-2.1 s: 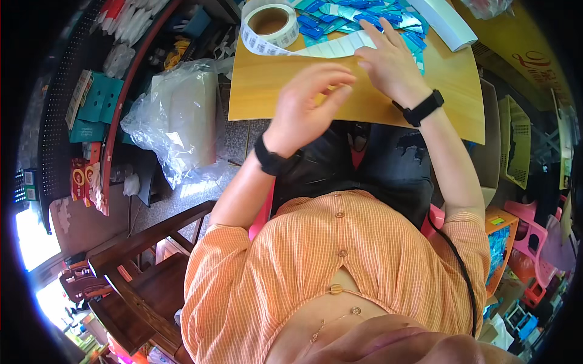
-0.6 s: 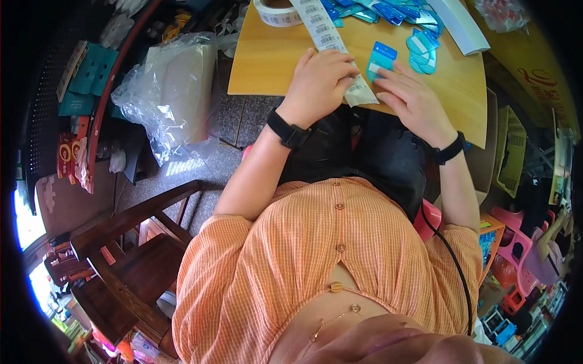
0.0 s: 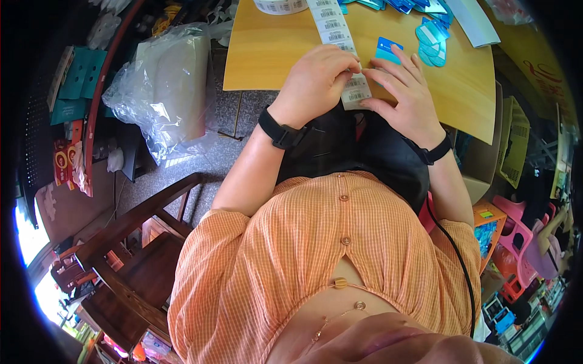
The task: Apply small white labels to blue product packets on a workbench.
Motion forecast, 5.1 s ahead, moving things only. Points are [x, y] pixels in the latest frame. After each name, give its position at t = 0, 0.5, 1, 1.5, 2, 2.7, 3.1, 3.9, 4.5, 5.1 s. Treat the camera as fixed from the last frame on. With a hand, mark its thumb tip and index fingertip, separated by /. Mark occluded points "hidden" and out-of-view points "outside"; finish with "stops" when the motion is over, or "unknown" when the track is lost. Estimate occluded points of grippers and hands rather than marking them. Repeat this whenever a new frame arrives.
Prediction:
blue and teal product tag: [388, 53] [387, 62] [378, 59] [379, 56] [384, 61] [385, 62] [385, 62] [388, 82] hidden hidden
small white barcode label: [357, 95] [373, 77] [387, 60] [396, 66] [386, 72] [386, 72] [385, 72] hidden hidden hidden
left hand: [349, 74]/[353, 69] [353, 74]/[360, 68] [364, 95]/[375, 81] [367, 91]/[379, 77] [369, 96]/[383, 85] [368, 96]/[383, 84] [368, 96]/[383, 85] [367, 85]/[375, 66] [353, 84]/[369, 72] [353, 78]/[363, 70]
right hand: [368, 99]/[367, 72] [385, 96]/[389, 90] [394, 63]/[398, 62] [403, 67]/[405, 68] [395, 71]/[398, 73] [392, 69]/[395, 73] [391, 70]/[394, 73] [397, 109]/[391, 89] [444, 75]/[456, 56] [393, 102]/[389, 91]

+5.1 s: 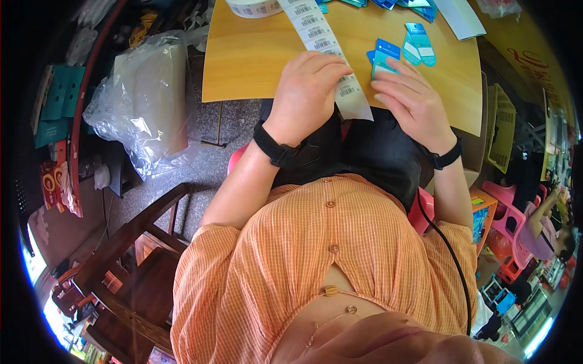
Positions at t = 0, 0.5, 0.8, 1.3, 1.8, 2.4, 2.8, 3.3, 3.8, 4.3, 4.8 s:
blue and teal product tag: [385, 56] [383, 55] [381, 58] [381, 60] [379, 59] [370, 71] stops
blue and teal product tag: [372, 57] [371, 57] [371, 57] [370, 56] [394, 79] [401, 58] stops
small white barcode label: [346, 91] [341, 98] [345, 100] [344, 94] [368, 83] [398, 71] [376, 83] stops
left hand: [336, 79]/[346, 71] [335, 77]/[343, 71] [335, 77]/[343, 72] [335, 77]/[342, 72] [365, 109]/[377, 85] [356, 102]/[367, 82] [356, 113]/[372, 93] [355, 114]/[378, 95] unknown
right hand: [378, 101]/[374, 90] [356, 99]/[350, 85] [357, 106]/[357, 99] [354, 102]/[355, 93] [393, 91]/[402, 72] [407, 78]/[409, 73] [390, 81]/[388, 79] [383, 80]/[382, 79] [382, 79]/[381, 77] [379, 79]/[381, 72] [433, 156]/[432, 131]

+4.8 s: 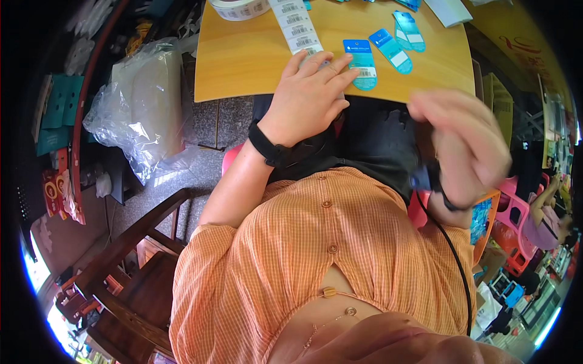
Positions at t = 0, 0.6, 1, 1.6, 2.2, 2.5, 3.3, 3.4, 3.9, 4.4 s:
white barcode label strip: [302, 38] [300, 30] [297, 20] [304, 27] [311, 27] [311, 27] [311, 38] [313, 38] [315, 41] hidden
blue and teal product tag: [361, 65] [361, 62] [362, 60] [497, 77] hidden hidden hidden hidden hidden hidden
blue and teal product tag: [391, 51] [391, 51] [391, 51] [391, 51] [391, 51] [393, 47] [362, 67] [363, 70] [365, 65] [367, 66]
small white barcode label: hidden hidden hidden [333, 84] [336, 83] [349, 77] [378, 66] [376, 63] [368, 75] [369, 75]
left hand: [341, 100]/[357, 70] [342, 97]/[357, 68] [344, 91]/[354, 64] [322, 59]/[333, 50] [329, 66]/[333, 60] [331, 67]/[336, 64] [347, 93]/[357, 79] [349, 97]/[358, 83] [349, 107]/[367, 89] unknown
right hand: [420, 133]/[416, 107] outside [409, 192]/[403, 177] [502, 101]/[506, 91] [350, 87]/[346, 76] [396, 67]/[400, 52] [389, 66]/[385, 60] [385, 63]/[381, 57] [378, 71]/[375, 69] [375, 70]/[373, 69]

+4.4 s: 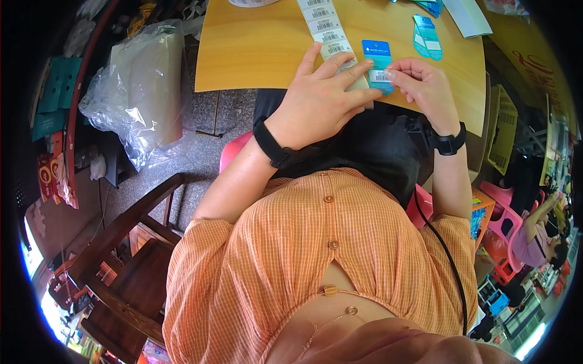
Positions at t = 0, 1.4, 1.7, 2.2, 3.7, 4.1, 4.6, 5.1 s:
white barcode label strip: hidden [325, 30] [324, 23] [333, 26] [337, 35] stops
blue and teal product tag: [379, 66] [510, 105] hidden hidden hidden hidden hidden hidden
blue and teal product tag: [429, 37] [429, 37] [429, 37] [433, 42] [374, 62] [374, 61] [373, 61] [375, 66]
right hand: [389, 73]/[386, 71] [510, 114]/[514, 108] [414, 87]/[414, 71] [424, 74]/[438, 58] [387, 69]/[384, 64] [386, 70]/[382, 65] [381, 69]/[380, 64] [382, 95]/[383, 70]

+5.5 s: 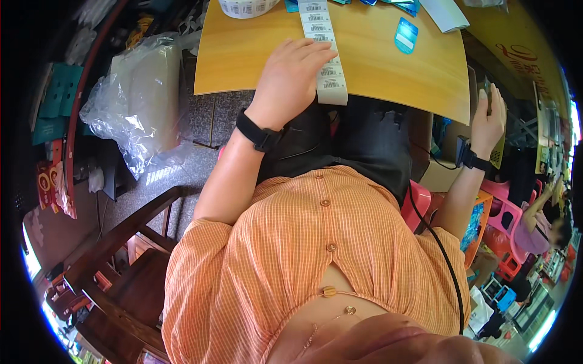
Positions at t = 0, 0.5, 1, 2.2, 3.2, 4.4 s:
white barcode label strip: [320, 33] [324, 36] [322, 36] [320, 42] [319, 42] [315, 20]
blue and teal product tag: [406, 35] [406, 35] [387, 43] [363, 62] [363, 64] hidden
small white barcode label: [332, 85] [338, 84] [377, 70] [367, 75] [365, 74] hidden
left hand: [320, 68]/[333, 53] [329, 75]/[334, 67] [329, 78]/[335, 70] [349, 108]/[367, 88] [349, 105]/[365, 76] [348, 104]/[359, 75]
right hand: [481, 91]/[488, 81] [351, 95]/[351, 82] [385, 75]/[389, 73] [378, 72]/[375, 70] [370, 71]/[369, 68] outside

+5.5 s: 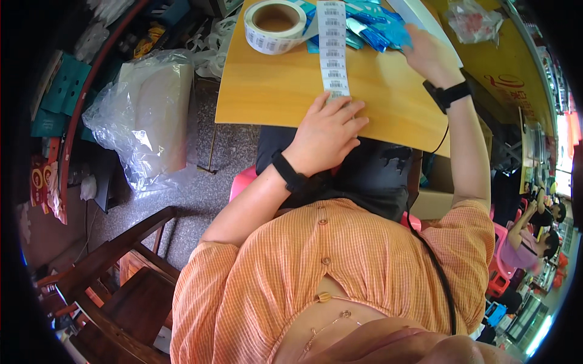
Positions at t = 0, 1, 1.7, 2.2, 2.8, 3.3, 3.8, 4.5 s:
white barcode label strip: [333, 62] [329, 64] [328, 61] [331, 66] [328, 65] [330, 70] [331, 76] [333, 84]
blue and teal product tag: hidden [366, 87] [366, 92] [366, 92] [364, 89] [363, 98] [364, 103] [366, 105]
bunch of blue product tags: [395, 34] [394, 70] stops
small white barcode label: hidden hidden hidden hidden hidden [374, 119] [378, 94] [366, 114]
left hand: [353, 142]/[365, 122] [354, 129]/[361, 106] [350, 128]/[359, 107] [351, 131]/[367, 109] [340, 103]/[350, 95] [347, 110]/[352, 100] [351, 137]/[360, 116] [348, 143]/[368, 127]
right hand: [403, 45]/[403, 23] [371, 100]/[372, 82] outside [390, 361]/outside [357, 121]/[354, 108] [370, 124]/[370, 118] [383, 98]/[382, 92] [372, 111]/[370, 111]

